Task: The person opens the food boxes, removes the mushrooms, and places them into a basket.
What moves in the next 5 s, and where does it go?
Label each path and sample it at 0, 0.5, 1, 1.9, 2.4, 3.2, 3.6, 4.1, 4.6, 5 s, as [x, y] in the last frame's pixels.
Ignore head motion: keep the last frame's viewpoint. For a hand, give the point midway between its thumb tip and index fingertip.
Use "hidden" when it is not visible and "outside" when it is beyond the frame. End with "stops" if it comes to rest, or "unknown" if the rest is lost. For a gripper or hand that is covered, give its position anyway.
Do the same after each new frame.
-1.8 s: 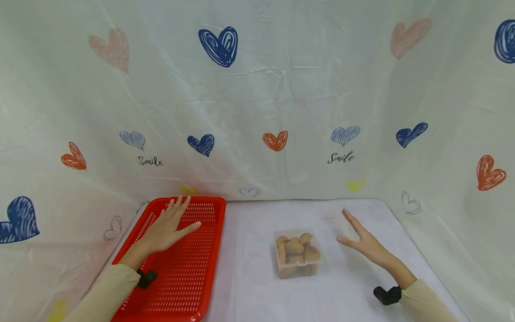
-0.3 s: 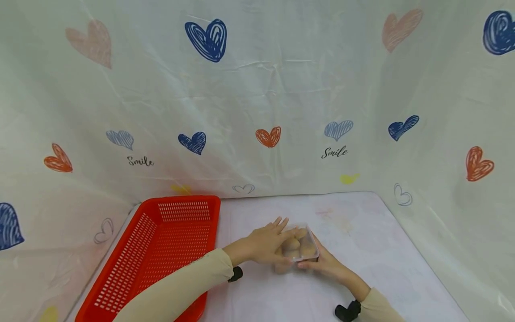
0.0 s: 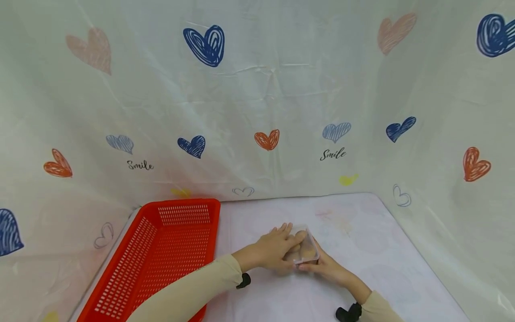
clear hinged food box lid: [294, 244] [293, 244] [294, 245] [294, 244] [294, 233] [287, 210] [283, 210] [284, 211] [283, 214] [284, 216]
left hand: [299, 252] [300, 254] [301, 255] [305, 255] [301, 241] [281, 202] [267, 196] [263, 199] [263, 209] [263, 215]

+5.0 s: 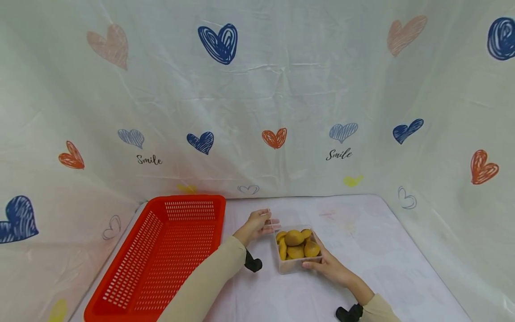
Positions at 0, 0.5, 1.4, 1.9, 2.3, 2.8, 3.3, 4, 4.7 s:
yellow-brown mushroom: [295, 238] [295, 238] [294, 237] [295, 237] [294, 233] [284, 220] [249, 206] [202, 212] [194, 230]
left hand: [267, 213] [264, 200] [300, 242] [299, 242] [297, 238] [283, 221] [245, 207] [192, 213] [185, 233]

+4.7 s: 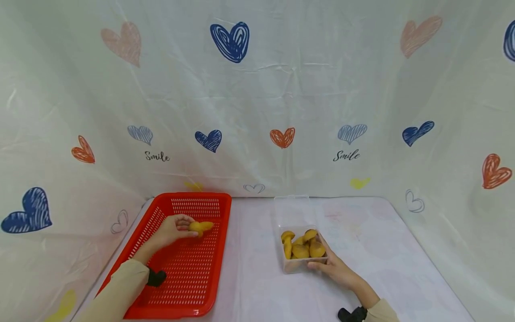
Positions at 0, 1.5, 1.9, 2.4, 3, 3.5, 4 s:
left hand: [192, 231] [210, 205] [236, 206] [270, 218] [290, 234] [292, 240] [291, 242]

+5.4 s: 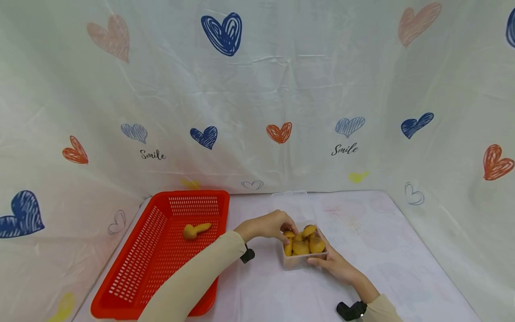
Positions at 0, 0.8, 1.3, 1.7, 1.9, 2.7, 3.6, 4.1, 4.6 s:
slender yellow-brown mushroom: [289, 242] [288, 229] [261, 212] [229, 207] [217, 206] [197, 215] stops
left hand: [291, 243] [288, 221] [259, 204] [224, 199] [212, 199] [187, 211] [184, 207] [199, 194] [233, 191]

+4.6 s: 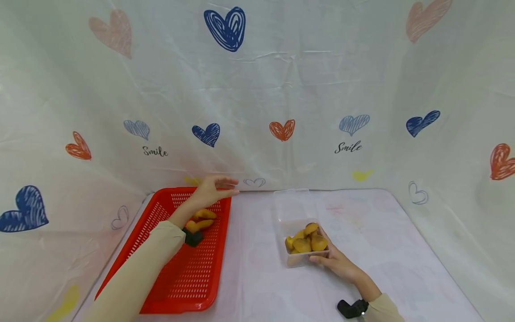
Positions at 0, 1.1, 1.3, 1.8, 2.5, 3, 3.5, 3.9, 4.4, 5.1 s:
thick-stemmed yellow-brown mushroom: [302, 245] [302, 245] [302, 245] [302, 246] [301, 242] [298, 235] [293, 226] [275, 217] [239, 209] [207, 224]
left hand: [235, 188] [298, 233] [300, 239] [303, 249] [302, 243] [300, 230] [292, 218] [273, 208] [235, 200] [203, 216]

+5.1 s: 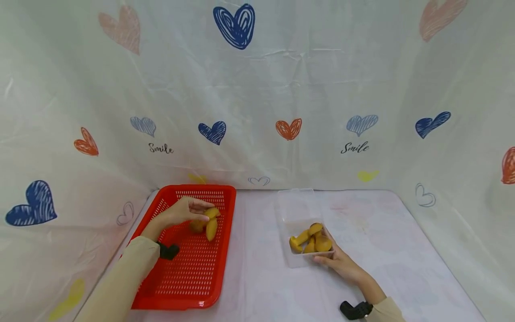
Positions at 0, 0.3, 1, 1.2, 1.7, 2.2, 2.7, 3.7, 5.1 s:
thick-stemmed yellow-brown mushroom: [212, 224] [211, 234] [212, 238] stops
left hand: [208, 215] [209, 225] [208, 225] [209, 220] [226, 200] [256, 201] [293, 215] [321, 243] [325, 245]

